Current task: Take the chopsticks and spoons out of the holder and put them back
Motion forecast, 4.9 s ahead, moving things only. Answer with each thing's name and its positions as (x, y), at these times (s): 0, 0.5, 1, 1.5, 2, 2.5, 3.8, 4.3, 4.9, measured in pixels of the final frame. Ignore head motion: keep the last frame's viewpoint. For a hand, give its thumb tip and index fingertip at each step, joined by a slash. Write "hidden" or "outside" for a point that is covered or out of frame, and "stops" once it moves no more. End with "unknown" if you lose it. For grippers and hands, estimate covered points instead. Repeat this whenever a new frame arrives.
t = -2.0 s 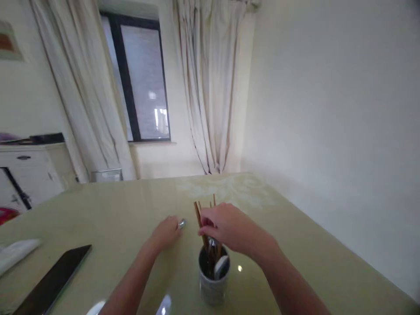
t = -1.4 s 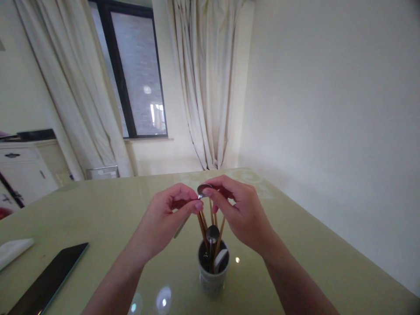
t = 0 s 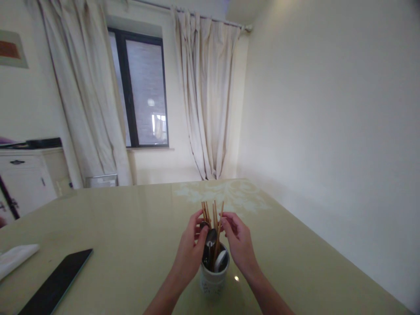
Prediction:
gray cylindrical utensil holder: (213, 273) (213, 273) (212, 258) (224, 236) (245, 222) (244, 223) (235, 226) (204, 254) (202, 265)
white ceramic spoon: (220, 261) (220, 261) (219, 247) (231, 228) (251, 216) (250, 216) (240, 220) (211, 244) (205, 257)
metal spoon: (204, 230) (204, 228) (203, 222) (219, 207) (244, 197) (245, 197) (233, 198) (191, 226) (190, 229)
metal spoon: (211, 242) (208, 241) (208, 232) (222, 215) (245, 205) (246, 205) (235, 208) (200, 231) (198, 239)
bunch of wooden chopsticks: (213, 224) (213, 229) (212, 219) (228, 206) (252, 198) (253, 198) (241, 200) (203, 220) (202, 226)
left hand: (209, 224)/(205, 211) (205, 248)/(210, 225) unknown
right hand: (221, 217)/(218, 217) (227, 220)/(216, 225) (226, 241)/(212, 221) (218, 233)/(225, 216) (239, 216)/(254, 204) (190, 279)/(190, 256) (229, 223)/(238, 210) (201, 266)/(204, 229) (219, 242)/(210, 227)

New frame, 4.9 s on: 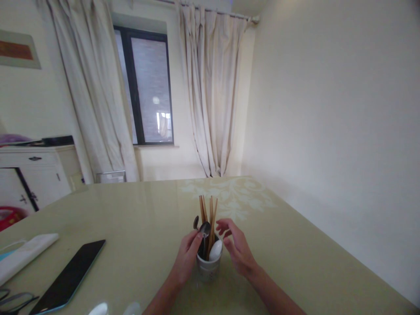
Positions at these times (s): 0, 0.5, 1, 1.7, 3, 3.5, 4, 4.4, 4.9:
bunch of wooden chopsticks: (209, 221) (209, 221) (206, 221) (209, 223) (207, 211) (182, 192) (183, 188) (182, 199) (177, 191)
left hand: (202, 232)/(206, 240) (201, 234)/(205, 236) (203, 201)/(209, 212) (215, 211)/(217, 218) (214, 201)/(217, 206) (185, 180)/(184, 178) (182, 172)/(189, 174) (173, 179)/(178, 188) (196, 182)/(195, 183)
right hand: (225, 238)/(216, 224) (204, 199)/(208, 197) (197, 202)/(202, 213) (199, 202)/(204, 202) (213, 188)/(213, 179) (193, 214)/(194, 218) (194, 207)/(198, 220) (246, 194)/(217, 187) (227, 189)/(210, 179)

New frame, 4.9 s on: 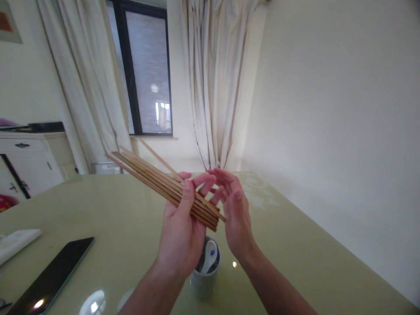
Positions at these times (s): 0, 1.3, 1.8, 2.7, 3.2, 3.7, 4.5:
metal spoon: hidden (206, 231) (206, 231) (206, 231) (206, 231) (200, 235) (182, 208)
bunch of wooden chopsticks: (173, 190) (174, 221) (172, 224) (170, 233) (170, 235) (173, 239) (173, 238)
left hand: (198, 180)/(196, 180) (171, 228)/(169, 224) (176, 224)/(170, 218) (175, 223)/(169, 223) (175, 227)/(169, 225) (182, 226)/(176, 220) (187, 202)/(184, 207)
right hand: (236, 191)/(214, 177) (199, 227)/(198, 224) (199, 226)/(198, 223) (199, 224)/(199, 225) (201, 223)/(200, 225) (200, 222)/(201, 225) (210, 219)/(215, 209)

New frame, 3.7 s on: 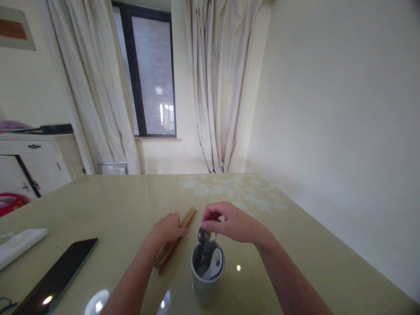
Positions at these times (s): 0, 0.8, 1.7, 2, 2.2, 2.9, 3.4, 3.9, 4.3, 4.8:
white ceramic spoon: (215, 264) (215, 264) (215, 264) (215, 264) (215, 264) (211, 261) (208, 218) (169, 210) (172, 215) (169, 219)
metal spoon: (203, 239) (185, 210) (166, 232) stops
metal spoon: (215, 236) (215, 236) (212, 210) (185, 196) (171, 209) (172, 220) (157, 237) stops
left hand: (185, 228)/(179, 222) (190, 204)/(188, 209) (203, 196)/(208, 202) (189, 197)/(190, 205) (173, 207)/(172, 215) (173, 218)/(171, 220) (199, 214)/(203, 216) (162, 210)/(165, 215) (166, 214)/(167, 216) (189, 226)/(197, 229)
right hand: (203, 226)/(205, 228) (215, 223)/(219, 212) (220, 190)/(215, 197) (215, 215)/(221, 210) (209, 254)/(219, 242) (217, 244)/(214, 247) (216, 208)/(211, 209) (227, 222)/(223, 229) (227, 227)/(216, 238) (210, 310)/(205, 235)

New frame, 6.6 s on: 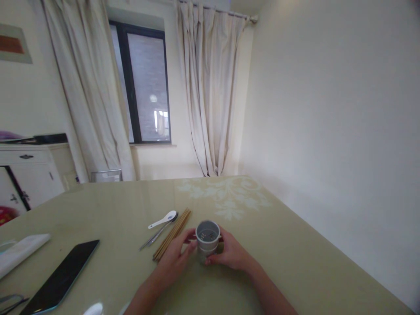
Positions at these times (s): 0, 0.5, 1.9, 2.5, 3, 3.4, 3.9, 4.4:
gray cylindrical utensil holder: (207, 242) (206, 251) stops
bunch of wooden chopsticks: (172, 235) (178, 228) hidden hidden hidden hidden hidden hidden
wooden chopstick: hidden hidden hidden (186, 238) (188, 221) (214, 203) (210, 225) (209, 224)
left hand: (195, 240)/(198, 232) (175, 239)/(177, 242) (175, 239)/(174, 244) (182, 243)/(183, 248) (186, 231)/(185, 230) (175, 234)/(176, 233) (174, 240)/(174, 244) (178, 231)/(180, 231)
right hand: (205, 267)/(204, 230) (207, 285)/(200, 236) (201, 200)/(203, 208) (208, 192)/(210, 189) (195, 204)/(194, 209) (221, 182)/(222, 190) (210, 200)/(212, 212) (202, 199)/(204, 211)

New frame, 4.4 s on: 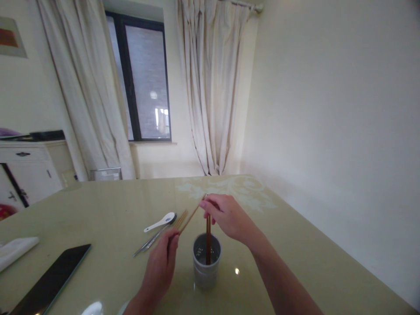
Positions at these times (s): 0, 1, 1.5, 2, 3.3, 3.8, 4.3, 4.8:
wooden chopstick: (186, 224) (212, 227) (209, 225) (209, 225) (209, 225) (209, 225) hidden hidden
wooden chopstick: hidden hidden (173, 239) (209, 211) (214, 229) (215, 224) hidden hidden
wooden chopstick: hidden hidden hidden hidden (185, 212) (217, 211) (212, 229) hidden
wooden chopstick: hidden hidden hidden hidden (165, 238) (165, 238) (175, 230) (204, 200)
left hand: (176, 236)/(178, 236) (171, 232)/(171, 232) (175, 228)/(173, 231) (206, 212)/(202, 220) (190, 207)/(187, 212) (172, 222)/(171, 226) (172, 228)/(171, 233) (203, 210)/(202, 218)
right hand: (201, 202)/(204, 215) (212, 198)/(218, 213) (213, 193)/(221, 209) (218, 179)/(215, 188) (209, 188)/(210, 198) (219, 187)/(220, 199) (206, 204)/(213, 220) (211, 185)/(211, 192)

